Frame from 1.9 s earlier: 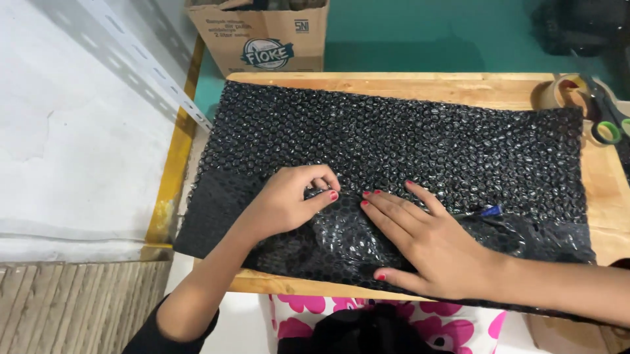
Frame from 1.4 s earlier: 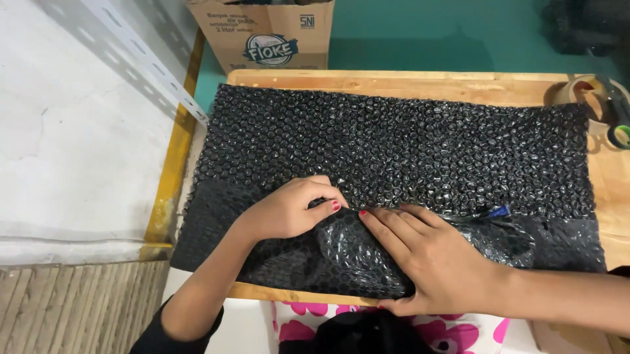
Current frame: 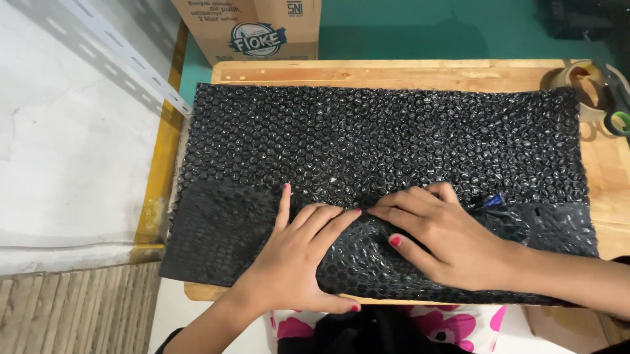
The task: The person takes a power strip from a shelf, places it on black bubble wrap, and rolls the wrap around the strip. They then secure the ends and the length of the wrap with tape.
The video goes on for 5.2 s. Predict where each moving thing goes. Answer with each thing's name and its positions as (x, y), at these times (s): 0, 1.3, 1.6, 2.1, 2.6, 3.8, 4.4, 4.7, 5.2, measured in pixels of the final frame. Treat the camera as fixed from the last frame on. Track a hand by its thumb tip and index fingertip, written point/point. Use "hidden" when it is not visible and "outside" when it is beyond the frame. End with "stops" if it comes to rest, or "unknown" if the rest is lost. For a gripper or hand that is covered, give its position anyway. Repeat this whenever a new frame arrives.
black bubble wrap sheet: (382, 192) (361, 196) (360, 199) (374, 197) (377, 187) (361, 166) (363, 166) (363, 170) (364, 173)
piece of clear tape: hidden outside outside (389, 43) (352, 206) (353, 212) (350, 217) (346, 220) (344, 221)
left hand: (358, 305)/(357, 211) (352, 297)/(358, 215) (352, 299)/(358, 216) (353, 299)/(354, 214) (349, 287)/(341, 216) (332, 263)/(341, 227) (347, 265)/(358, 231) (350, 255)/(358, 233) (352, 243)/(350, 218)
right hand: (391, 239)/(368, 213) outside outside (433, 21)/(435, 27) (363, 221)/(374, 201) (361, 242)/(364, 211) (356, 239)/(358, 211) (354, 212)/(354, 211) (351, 206)/(344, 212)

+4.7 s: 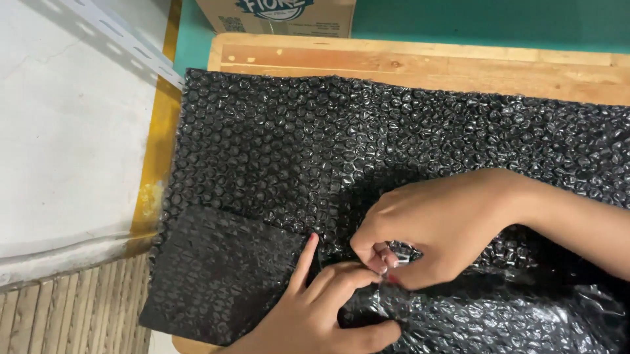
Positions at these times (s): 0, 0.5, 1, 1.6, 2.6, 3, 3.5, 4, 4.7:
black bubble wrap sheet: (408, 221) (407, 217) (408, 221) (410, 218) (427, 237) (463, 264) (453, 256) (456, 261) (459, 284)
left hand: (386, 349)/(399, 321) (388, 327)/(382, 275) (385, 339)/(387, 282) (390, 335)/(386, 282) outside/(409, 327) outside/(429, 330) outside/(432, 294) outside/(430, 294) outside/(429, 294)
right hand: (393, 285)/(392, 278) (388, 270)/(377, 274) (383, 273)/(365, 262) (381, 273)/(367, 266) (400, 278)/(370, 229) (548, 352)/(518, 267) outside/(525, 312) outside/(524, 300) outside/(532, 305)

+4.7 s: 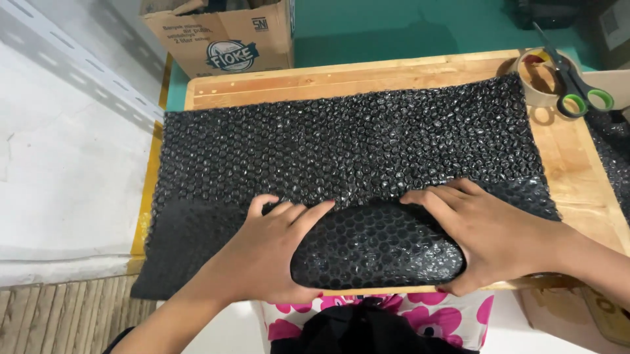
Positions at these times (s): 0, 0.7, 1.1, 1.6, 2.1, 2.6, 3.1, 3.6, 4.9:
black bubble wrap sheet: (352, 197) (354, 204) (356, 190) (353, 179) (354, 171) (353, 170) (352, 172) (354, 175) (359, 170)
left hand: (320, 294)/(331, 203) (307, 253)/(323, 206) (266, 249)/(298, 199) (265, 210)/(269, 196) (257, 187)/(251, 168) (209, 176)/(198, 185) (136, 160)/(154, 181) (156, 214)/(167, 213) (368, 163)/(365, 149)
right hand: (446, 294)/(405, 205) (456, 241)/(405, 210) (445, 210)/(409, 199) (432, 185)/(408, 157) (389, 170)/(388, 143) (392, 160)/(386, 149) (390, 159)/(385, 156) (391, 161)/(384, 149) (373, 212)/(373, 145)

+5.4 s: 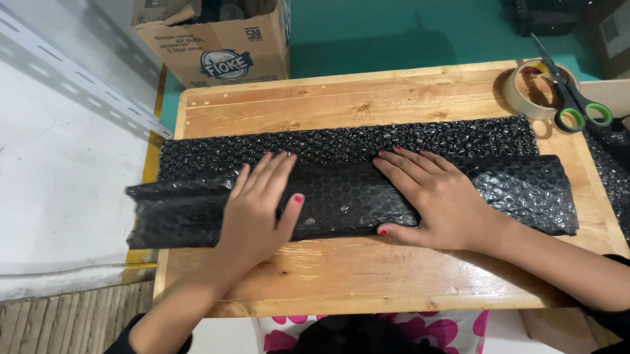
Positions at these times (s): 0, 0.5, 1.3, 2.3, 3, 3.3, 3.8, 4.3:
black bubble wrap sheet: (352, 189) (355, 189) (353, 191) (350, 192) (350, 196) (352, 198) stops
left hand: (299, 197)/(292, 160) (205, 193)/(205, 169) (206, 185)/(200, 148) (374, 207)/(381, 180) (375, 207)/(375, 176) (374, 205)/(356, 148) (380, 209)/(363, 178) (324, 241)/(293, 167)
right hand: (375, 231)/(376, 164) (375, 232)/(377, 166) (380, 229)/(375, 163) (373, 148)/(372, 127) (382, 164)/(377, 162) (384, 177)/(381, 175) (379, 191)/(379, 183) (379, 243)/(385, 185)

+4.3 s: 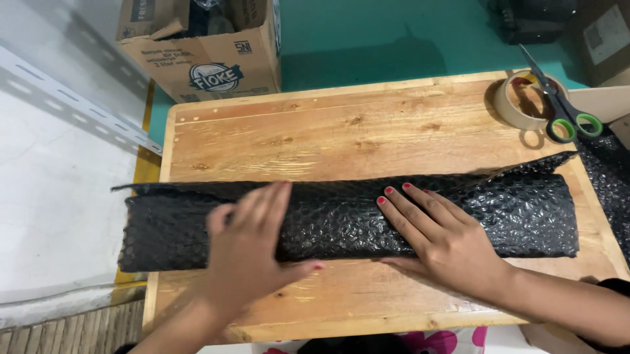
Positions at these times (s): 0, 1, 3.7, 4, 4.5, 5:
black bubble wrap sheet: (349, 218) (354, 223) (323, 235) (339, 232) stops
piece of clear tape: hidden hidden (223, 12) (394, 224) (368, 213) (354, 216)
left hand: (320, 260)/(286, 184) (386, 264)/(384, 197) (382, 266)/(369, 206) (376, 272)/(369, 212) (339, 248)/(335, 215) (338, 253)/(338, 207)
right hand: (377, 261)/(380, 201) (384, 263)/(395, 204) (276, 49)/(301, 65) (389, 217)/(406, 224) (369, 205)/(397, 214) (358, 208)/(381, 217)

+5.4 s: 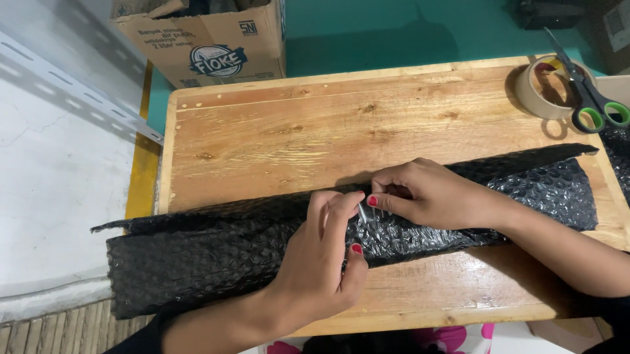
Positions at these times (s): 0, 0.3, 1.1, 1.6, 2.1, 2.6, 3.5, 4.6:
left hand: (354, 252)/(361, 199) (354, 250)/(372, 201) (356, 253)/(369, 208) (355, 256)/(363, 212) (355, 259)/(365, 227) (355, 271)/(362, 227) (352, 273)/(356, 240) (352, 275)/(355, 239)
right hand: (374, 201)/(394, 211) (372, 200)/(391, 212) (366, 205)/(392, 208) (365, 206)/(390, 208) (362, 209)/(390, 207) (355, 210)/(378, 205) (390, 206)/(373, 187) (370, 296)/(375, 200)

